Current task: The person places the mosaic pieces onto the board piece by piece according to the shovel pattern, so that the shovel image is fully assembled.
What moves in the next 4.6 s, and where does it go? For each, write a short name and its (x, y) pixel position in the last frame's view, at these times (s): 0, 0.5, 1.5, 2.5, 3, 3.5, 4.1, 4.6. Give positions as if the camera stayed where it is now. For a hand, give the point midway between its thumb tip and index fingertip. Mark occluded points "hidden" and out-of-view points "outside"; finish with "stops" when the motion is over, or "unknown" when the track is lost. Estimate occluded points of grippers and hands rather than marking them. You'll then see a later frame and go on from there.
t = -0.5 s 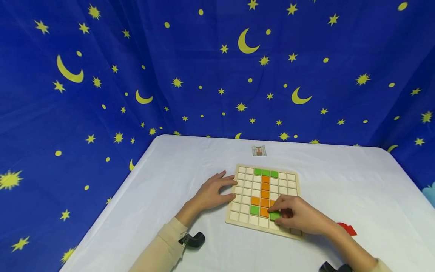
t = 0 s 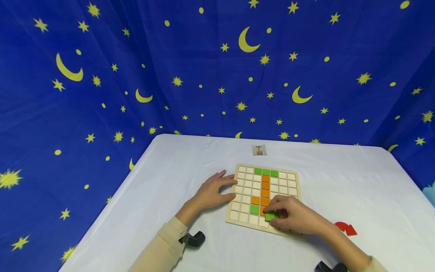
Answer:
right hand: (264, 218) (259, 224) (262, 223) (293, 219) (308, 218) (328, 221) (339, 224) (330, 224)

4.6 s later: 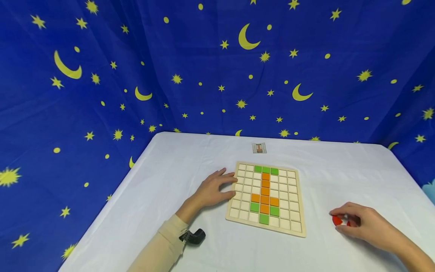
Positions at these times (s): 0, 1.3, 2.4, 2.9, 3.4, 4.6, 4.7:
red quarter-circle tile: (337, 221) (310, 214) (282, 210) (271, 213) (260, 212) (254, 216) (253, 216)
right hand: (330, 222) (306, 215) (278, 211) (266, 214) (256, 214) (249, 218) (250, 217)

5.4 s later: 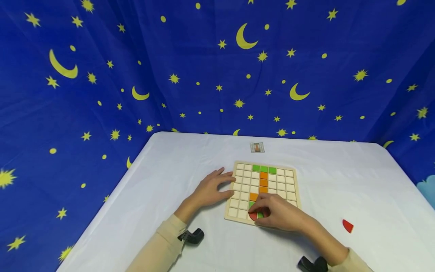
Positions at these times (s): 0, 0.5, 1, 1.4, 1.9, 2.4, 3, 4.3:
red quarter-circle tile: (348, 226) (348, 226) (348, 226) (348, 226) (348, 226) (348, 226) (341, 225) (319, 220)
right hand: (250, 219) (252, 212) (271, 211) (287, 209) (313, 211) (338, 215) (339, 222) (314, 221)

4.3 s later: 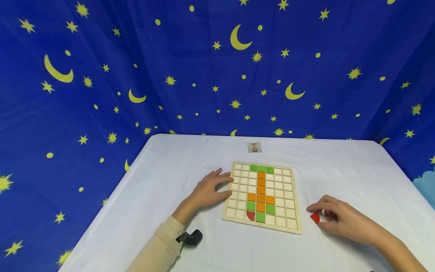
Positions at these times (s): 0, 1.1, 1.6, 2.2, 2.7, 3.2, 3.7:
red quarter-circle tile: (315, 218) (302, 212) (292, 212) (283, 212) (275, 215) (271, 218) hidden
right hand: (311, 220) (298, 214) (287, 215) (278, 215) (270, 218) (267, 221) unknown

